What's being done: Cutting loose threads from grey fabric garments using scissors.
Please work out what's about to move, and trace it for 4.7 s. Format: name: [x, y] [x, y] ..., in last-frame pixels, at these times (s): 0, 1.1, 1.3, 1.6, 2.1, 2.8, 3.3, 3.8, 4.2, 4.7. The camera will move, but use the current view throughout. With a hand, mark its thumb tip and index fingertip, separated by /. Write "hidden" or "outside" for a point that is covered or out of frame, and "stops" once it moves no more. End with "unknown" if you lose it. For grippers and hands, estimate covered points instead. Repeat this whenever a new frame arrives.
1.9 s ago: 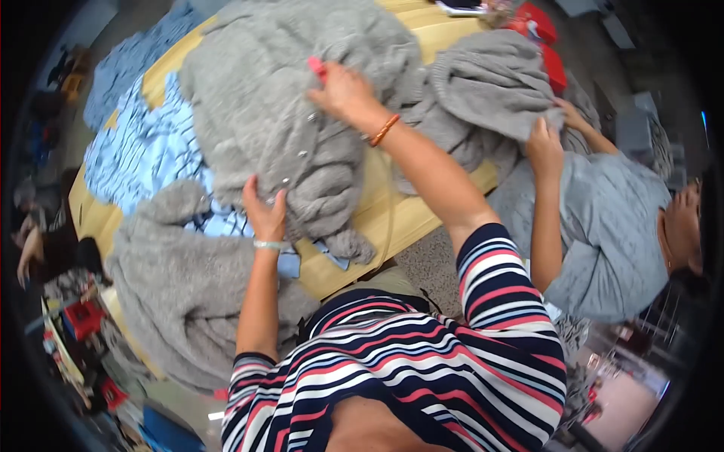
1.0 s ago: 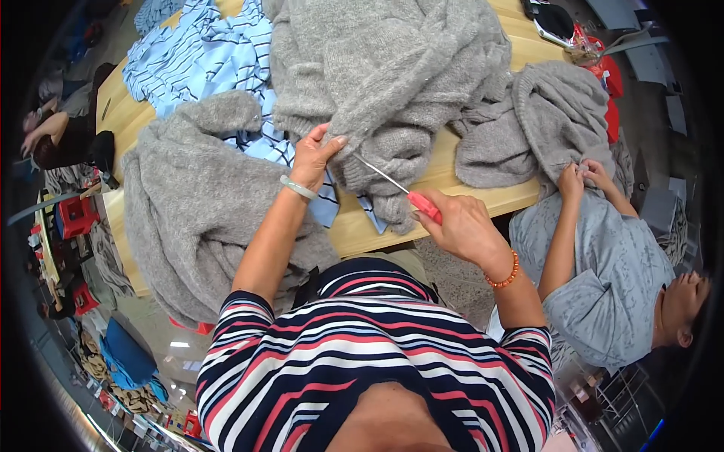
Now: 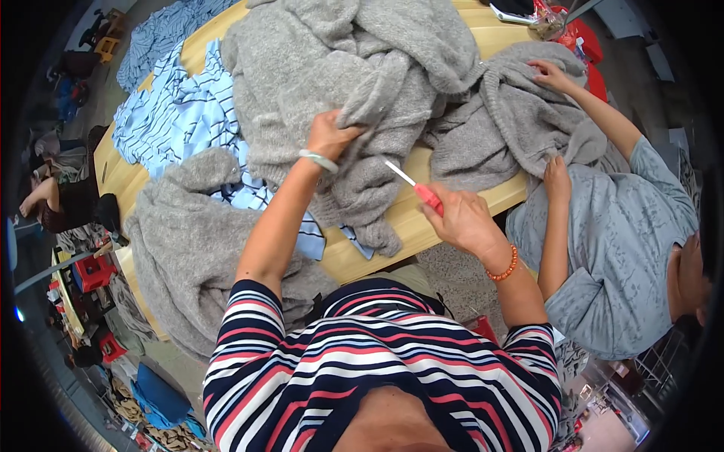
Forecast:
red-handled tool with long metal tip: [423, 192] [417, 183] [413, 207] [444, 201] [444, 195] [260, 236] [262, 259] [264, 275] [344, 169] [478, 132]
grey knit cardigan: [339, 102] [335, 102] [325, 106] [330, 132] [337, 120] [118, 388] [179, 434] [214, 289] [236, 255] [195, 255]
left hand: [360, 133]/[353, 114] [358, 110]/[359, 102] [343, 133]/[334, 123] [343, 208]/[338, 194] [310, 176]/[298, 168] [200, 429]/[192, 392] [226, 373]/[215, 335] [115, 226]/[104, 225] [194, 222]/[158, 209] [419, 90]/[449, 62]
right hand: [427, 205]/[431, 190] [423, 197]/[426, 182] [420, 220]/[421, 203] [441, 216]/[442, 199] [440, 211]/[441, 191] [281, 246]/[267, 225] [232, 328]/[226, 316] [283, 281]/[272, 265] [350, 186]/[353, 166] [470, 138]/[470, 124]

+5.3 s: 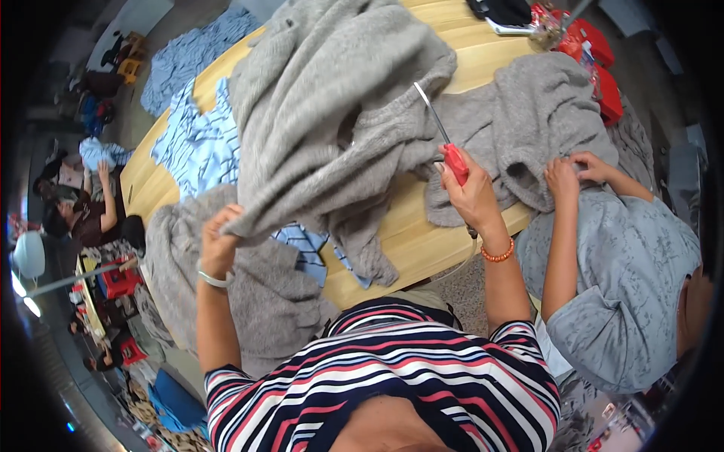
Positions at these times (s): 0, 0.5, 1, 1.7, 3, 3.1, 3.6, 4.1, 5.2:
red-handled tool with long metal tip: [452, 156] [440, 169] [445, 164] [416, 175] [418, 130] [426, 134] [417, 162] [418, 179] [420, 197]
grey knit cardigan: [328, 119] [333, 121] [343, 124] [340, 124] [337, 101] [338, 103] [337, 114] [340, 117] [346, 135]
left hand: [243, 232]/[249, 223] [381, 162]/[373, 130] [260, 123]/[254, 114] [354, 145]/[345, 132] [376, 113]/[358, 84] [378, 106]/[366, 87] [350, 92]/[348, 90] [353, 136]/[359, 135] [279, 211]/[279, 199]
right hand: [445, 165]/[445, 149] [433, 180]/[432, 163] [437, 174]/[437, 157] [411, 192]/[412, 174] [417, 142]/[423, 133] [424, 147]/[430, 139] [420, 172]/[425, 162] [417, 198]/[419, 185] [413, 209]/[410, 193]

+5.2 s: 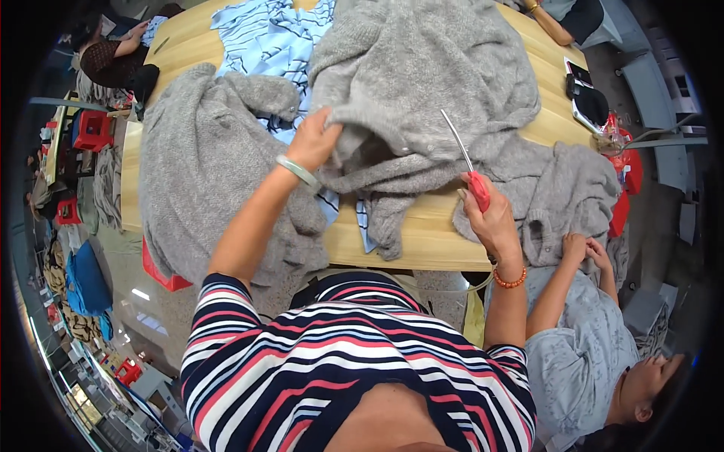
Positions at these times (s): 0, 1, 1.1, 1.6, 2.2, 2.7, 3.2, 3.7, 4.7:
red-handled tool with long metal tip: [476, 184] [571, 246] [454, 195] [454, 197] [393, 233] [419, 204] [421, 265] [414, 213] [420, 222]
grey knit cardigan: [419, 102] [409, 117] [374, 130] [387, 161] [394, 161] [380, 155] [386, 159] stops
right hand: [466, 191]/[469, 176] [526, 220]/[560, 209] [450, 202]/[469, 184] [438, 206]/[452, 195] [394, 247]/[400, 230] [409, 219]/[418, 201] [421, 275]/[427, 256] [413, 227]/[422, 218] [420, 240]/[429, 234]

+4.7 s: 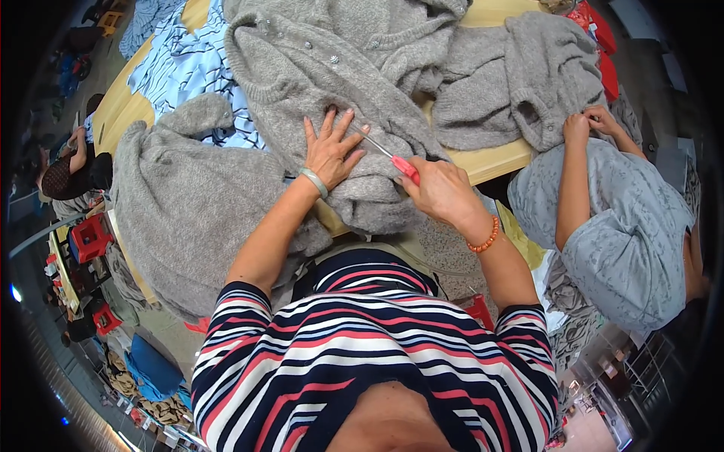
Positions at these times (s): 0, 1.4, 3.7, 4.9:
red-handled tool with long metal tip: [400, 164] [429, 150] [364, 126] [417, 166]
grey knit cardigan: [339, 113] [328, 114] [217, 223] [184, 202]
left hand: [361, 154]/[366, 130] [290, 107]/[280, 96] [144, 150]/[124, 145] [359, 171]/[346, 138]
right hand: [408, 183]/[417, 173] [426, 159]/[429, 146] [352, 141]/[353, 124] [417, 183]/[427, 176]

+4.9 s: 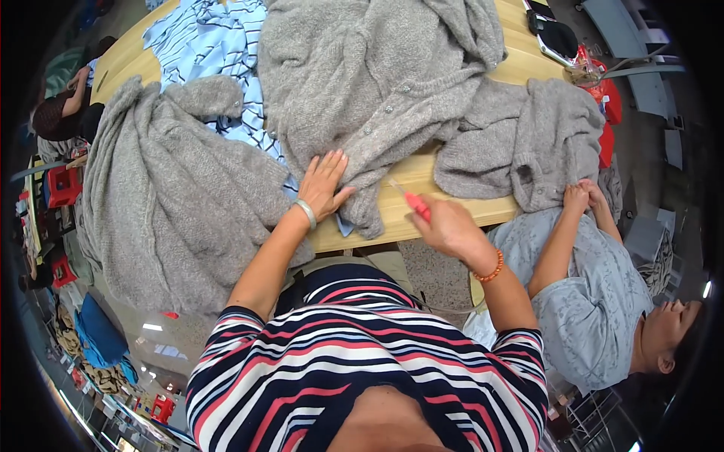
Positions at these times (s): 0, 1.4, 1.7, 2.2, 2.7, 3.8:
red-handled tool with long metal tip: [414, 201] [489, 134] [498, 157] [494, 142] [459, 140] [415, 179]
grey knit cardigan: [362, 96] [422, 38] [389, 104] stops
grey knit cardigan: [452, 23] [452, 23] outside outside [372, 25] [330, 44]
left hand: [351, 188]/[347, 153] [441, 132]/[448, 110] [450, 57]/[453, 48] [304, 54]/[315, 42] [378, 136]/[373, 95] [326, 121]/[322, 104]
right hand: [410, 218]/[420, 211] [480, 137]/[482, 138] [488, 157]/[489, 154] [483, 144]/[484, 138] [447, 151]/[452, 140] [414, 192]/[414, 174]

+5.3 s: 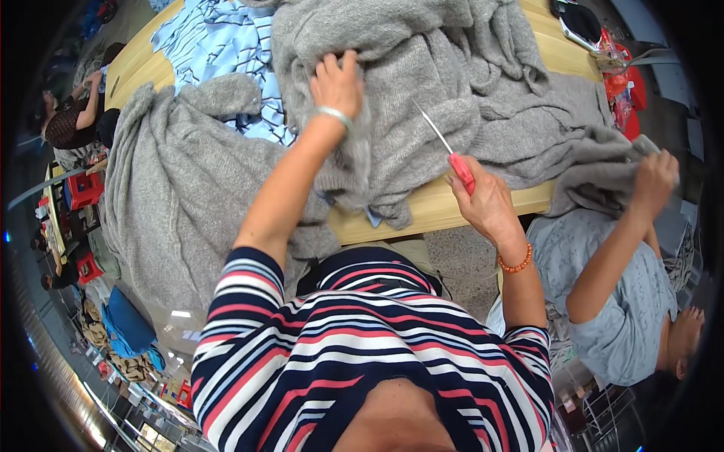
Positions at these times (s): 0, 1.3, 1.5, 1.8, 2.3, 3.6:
red-handled tool with long metal tip: [458, 165] [450, 17] outside [435, 112] [450, 183] [423, 212]
grey knit cardigan: [339, 62] [354, 27] [341, 23] [324, 44] [315, 56] [326, 73]
left hand: [360, 84]/[350, 57] [351, 58]/[358, 50] [340, 48]/[353, 42] [343, 66]/[348, 61] [317, 140]/[293, 115] [351, 111]/[334, 97]
right hand: [455, 180]/[460, 164] [437, 28]/[450, 48] outside/[420, 4] [436, 129]/[441, 120] [446, 199]/[449, 180] [421, 228]/[428, 207]

